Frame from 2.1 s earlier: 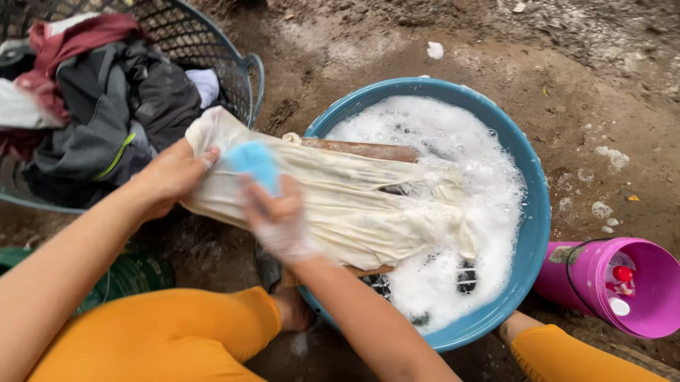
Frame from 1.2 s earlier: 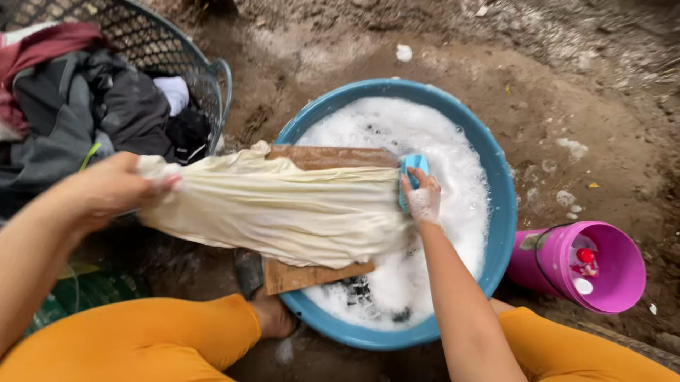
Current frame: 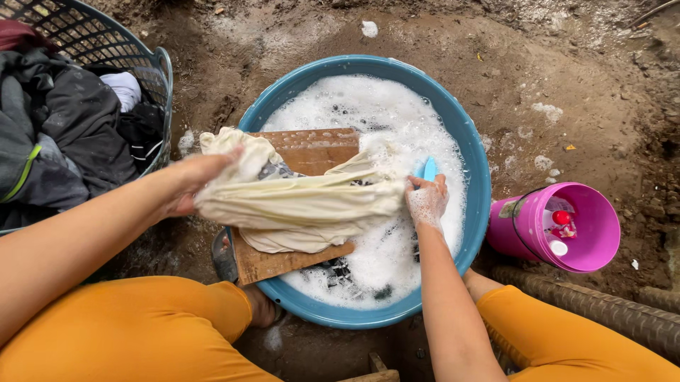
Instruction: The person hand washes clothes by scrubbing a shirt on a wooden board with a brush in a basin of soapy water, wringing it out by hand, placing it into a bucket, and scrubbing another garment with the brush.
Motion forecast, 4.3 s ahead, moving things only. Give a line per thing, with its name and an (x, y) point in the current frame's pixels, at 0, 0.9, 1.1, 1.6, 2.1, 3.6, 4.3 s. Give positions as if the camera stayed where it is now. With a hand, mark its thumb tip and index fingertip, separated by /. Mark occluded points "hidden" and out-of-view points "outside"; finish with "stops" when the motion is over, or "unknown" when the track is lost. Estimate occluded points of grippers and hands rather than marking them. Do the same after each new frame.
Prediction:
cream printed T-shirt: (297, 199) (270, 175) (298, 160) (383, 234) (337, 222) (293, 226) (294, 238)
light blue scrub brush: (427, 171) (425, 175) (474, 162) outside (497, 128) (393, 155) (387, 184)
left hand: (233, 151)/(242, 169) (161, 100)/(162, 74) (143, 110)/(185, 71) outside/(295, 206) (214, 193)/(222, 170) (186, 164)/(194, 168) (201, 181)/(206, 190)
right hand: (409, 184)/(411, 178) (395, 189)/(406, 188) (474, 161)/(466, 160) outside (499, 142)/(493, 147) (405, 153)/(406, 151) (400, 175)/(397, 170)

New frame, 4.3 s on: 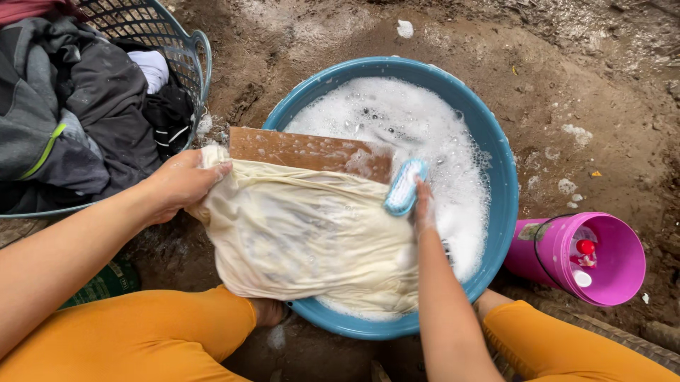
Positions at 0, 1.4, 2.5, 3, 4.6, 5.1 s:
cream printed T-shirt: (317, 233) (281, 222) (260, 201) (298, 220) (293, 166) (268, 177)
light blue scrub brush: (406, 187) (302, 173) (389, 178) (404, 199) (384, 148) (396, 148)
left hand: (230, 167)/(233, 176) (162, 145)/(175, 149) (111, 122)/(111, 137) (138, 182)/(235, 184) (168, 156)/(176, 148) (129, 139)/(131, 130)
right hand: (421, 180)/(416, 174) (289, 195)/(291, 165) (370, 184)/(378, 166) (384, 214)/(389, 214) (387, 153)/(384, 140) (386, 157)/(383, 163)

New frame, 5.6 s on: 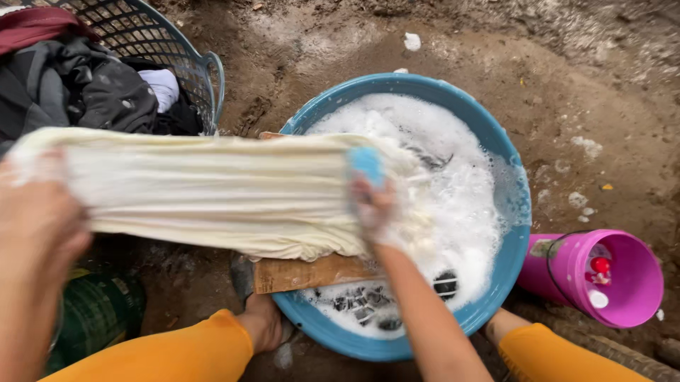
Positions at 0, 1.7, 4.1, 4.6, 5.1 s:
cream printed T-shirt: (228, 191) (355, 187) (301, 201) (304, 202) (317, 194)
light blue scrub brush: (364, 170) (492, 205) (391, 195) (391, 196) (445, 195)
left hand: (90, 154)/(89, 149) (288, 178)/(304, 189) (202, 218)/(212, 221) (194, 219)/(202, 221) (196, 258)/(192, 233)
right hand: (355, 182)/(353, 173) (501, 198)/(501, 193) (381, 203)/(376, 203) (383, 204)/(388, 194) (431, 218)/(430, 213)

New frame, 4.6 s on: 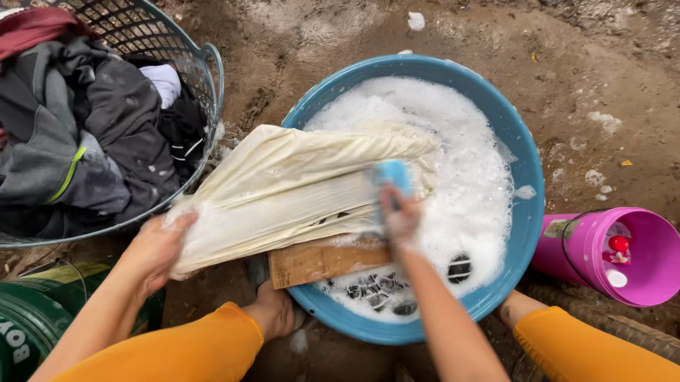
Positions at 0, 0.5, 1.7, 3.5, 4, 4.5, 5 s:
cream printed T-shirt: (303, 191) (316, 183) (514, 245) (311, 209) (294, 203) (295, 208) (305, 212)
light blue scrub brush: (391, 183) (447, 180) outside (420, 152) (410, 144) (408, 147) (418, 159)
left hand: (193, 211)/(201, 213) (194, 250)/(190, 225) (519, 238)/(498, 19) (193, 175)/(179, 167) (168, 169)/(157, 152) (158, 160)/(151, 142) (156, 155)/(147, 141)
right hand: (383, 191)/(388, 180) (432, 203)/(432, 198) outside (394, 153)/(396, 144) (390, 145)/(393, 139) (387, 143)/(393, 139) (404, 163)/(408, 157)

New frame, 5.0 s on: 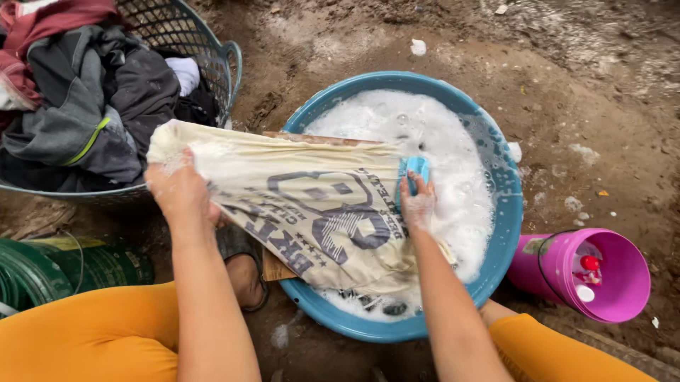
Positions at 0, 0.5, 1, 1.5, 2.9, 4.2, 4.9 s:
cream printed T-shirt: (308, 207) (359, 224) (369, 224) (348, 197) (281, 198) (296, 192) (346, 168)
light blue scrub brush: (412, 176) (446, 213) (515, 179) (457, 201) (338, 164) (424, 193) (539, 184)
left hand: (190, 143)/(184, 131) (334, 227)/(346, 228) (244, 204)/(313, 175) (322, 205)/(314, 208) (168, 175)/(152, 189) (189, 166)/(180, 172) (258, 142)/(289, 135)
right hand: (399, 179)/(404, 174) (420, 230)/(432, 226) (484, 194)/(493, 192) (472, 203)/(466, 193) (328, 180)/(327, 176) (414, 187)/(420, 181) (521, 185)/(527, 188)

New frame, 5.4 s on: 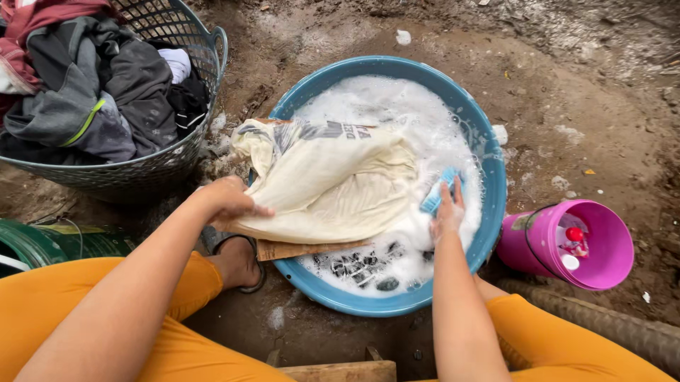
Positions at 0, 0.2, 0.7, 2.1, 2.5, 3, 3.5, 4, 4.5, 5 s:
cream printed T-shirt: (324, 183) (322, 173) (291, 167) (304, 162) (290, 167) (283, 170) (303, 165) (340, 137) (410, 212) (410, 199)
light blue scrub brush: (441, 190) (448, 195) (303, 169) (237, 164) (335, 136) (326, 150) (422, 177) (471, 167) (639, 237) outside
left hand: (271, 210)/(243, 193) (275, 200)/(262, 192) (214, 164)/(218, 173) (197, 158)/(195, 167) (193, 151)/(196, 156) (186, 147)/(189, 153) (206, 122)/(222, 131) (322, 128)/(356, 103) (396, 239)/(419, 150) (281, 126)/(325, 95)
right hand: (443, 182)/(446, 179) (436, 186)/(435, 182) (311, 190)/(314, 178) (270, 179)/(270, 170) (323, 161)/(319, 162) (311, 176)/(314, 164) (401, 192)/(404, 181) (444, 181)/(448, 178) (612, 225)/(615, 227) (667, 186)/(670, 190)

